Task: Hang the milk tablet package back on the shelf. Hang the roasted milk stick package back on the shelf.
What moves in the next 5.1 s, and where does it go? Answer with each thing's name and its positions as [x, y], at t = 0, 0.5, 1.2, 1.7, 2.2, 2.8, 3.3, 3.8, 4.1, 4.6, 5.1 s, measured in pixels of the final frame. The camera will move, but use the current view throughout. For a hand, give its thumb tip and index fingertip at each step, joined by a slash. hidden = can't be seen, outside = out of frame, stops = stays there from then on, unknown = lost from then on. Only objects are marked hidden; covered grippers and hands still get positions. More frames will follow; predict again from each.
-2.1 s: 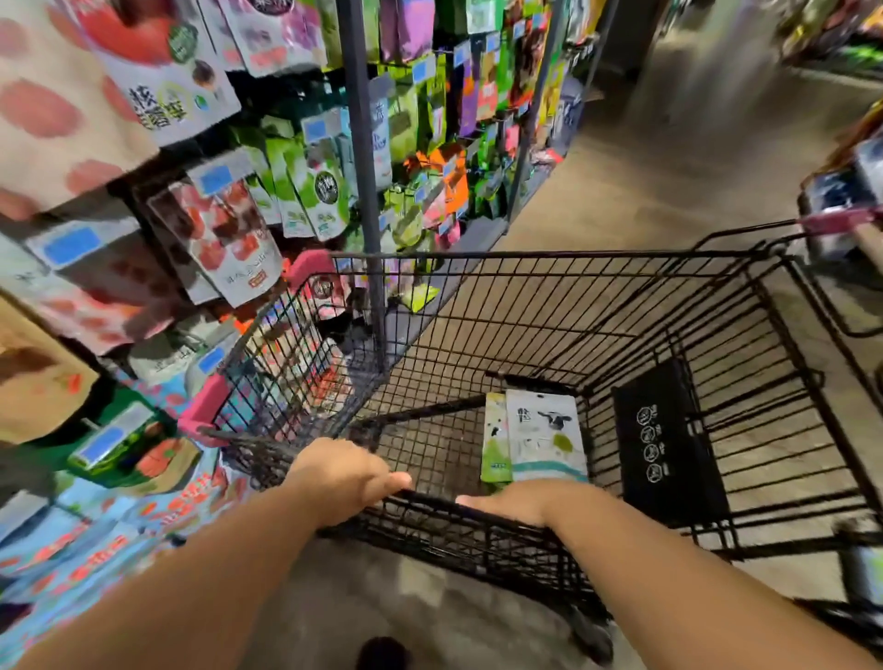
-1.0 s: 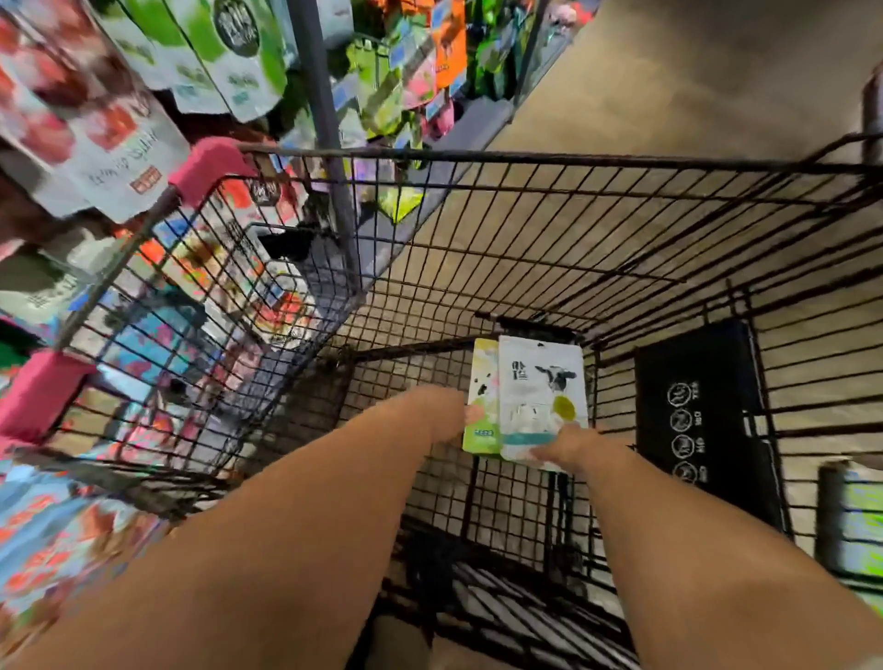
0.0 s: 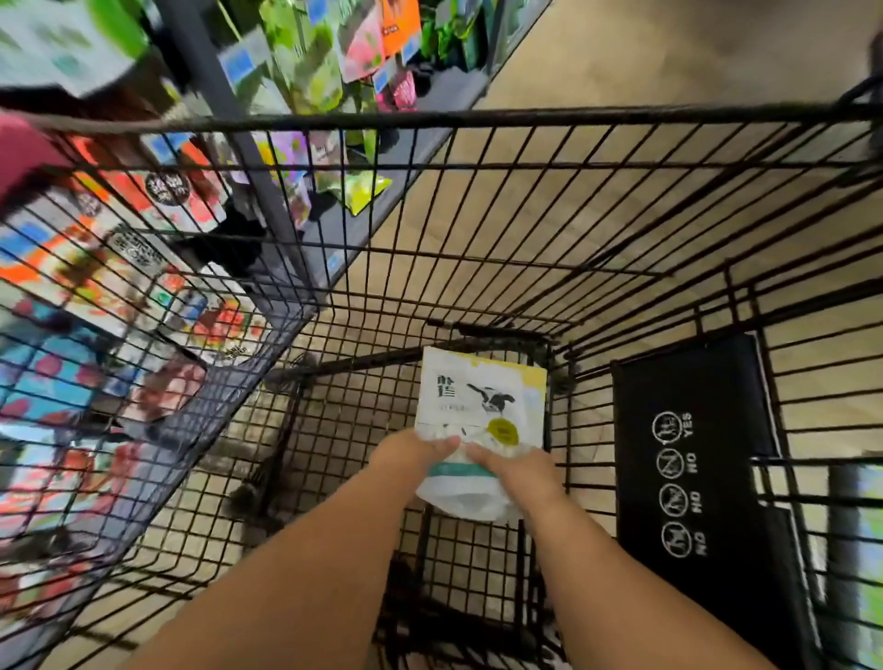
white milk tablet pouch with cow picture: [477, 432] [338, 327] hidden hidden hidden hidden hidden hidden hidden hidden hidden
left hand: [458, 433]/[429, 447] [344, 373]/[351, 361] unknown
right hand: [459, 445]/[486, 452] [358, 421]/[400, 348] unknown

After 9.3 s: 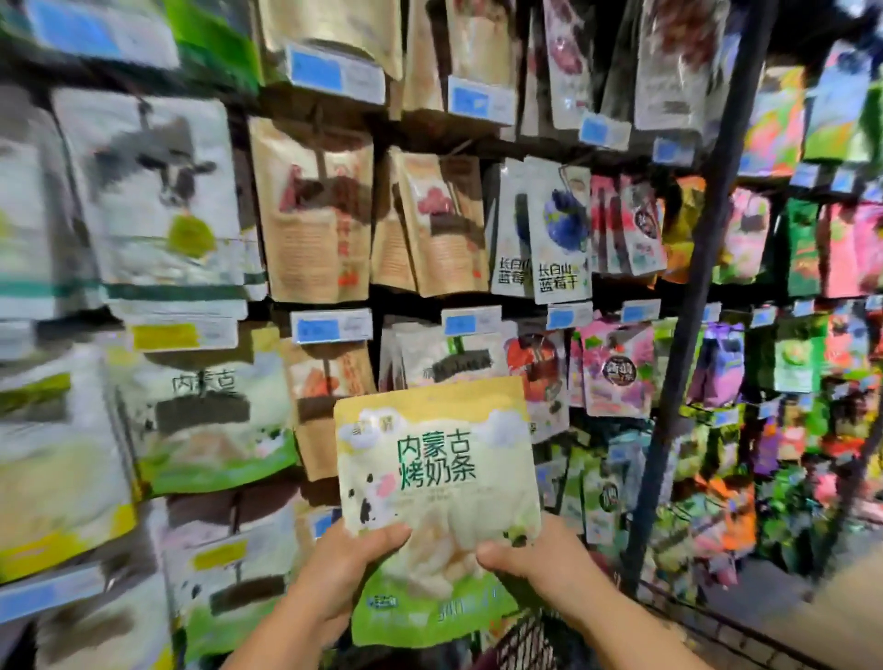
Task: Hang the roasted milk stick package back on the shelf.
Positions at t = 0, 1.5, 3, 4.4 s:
yellow-green roasted milk stick pouch: [439, 508] [175, 483] [151, 441] [179, 420]
left hand: [414, 546]/[412, 501] [121, 428]/[100, 425] [108, 355]/[121, 373] [123, 352]/[105, 366]
right hand: [471, 558]/[477, 529] [232, 398]/[263, 389] [236, 362]/[245, 367] [237, 355]/[265, 366]

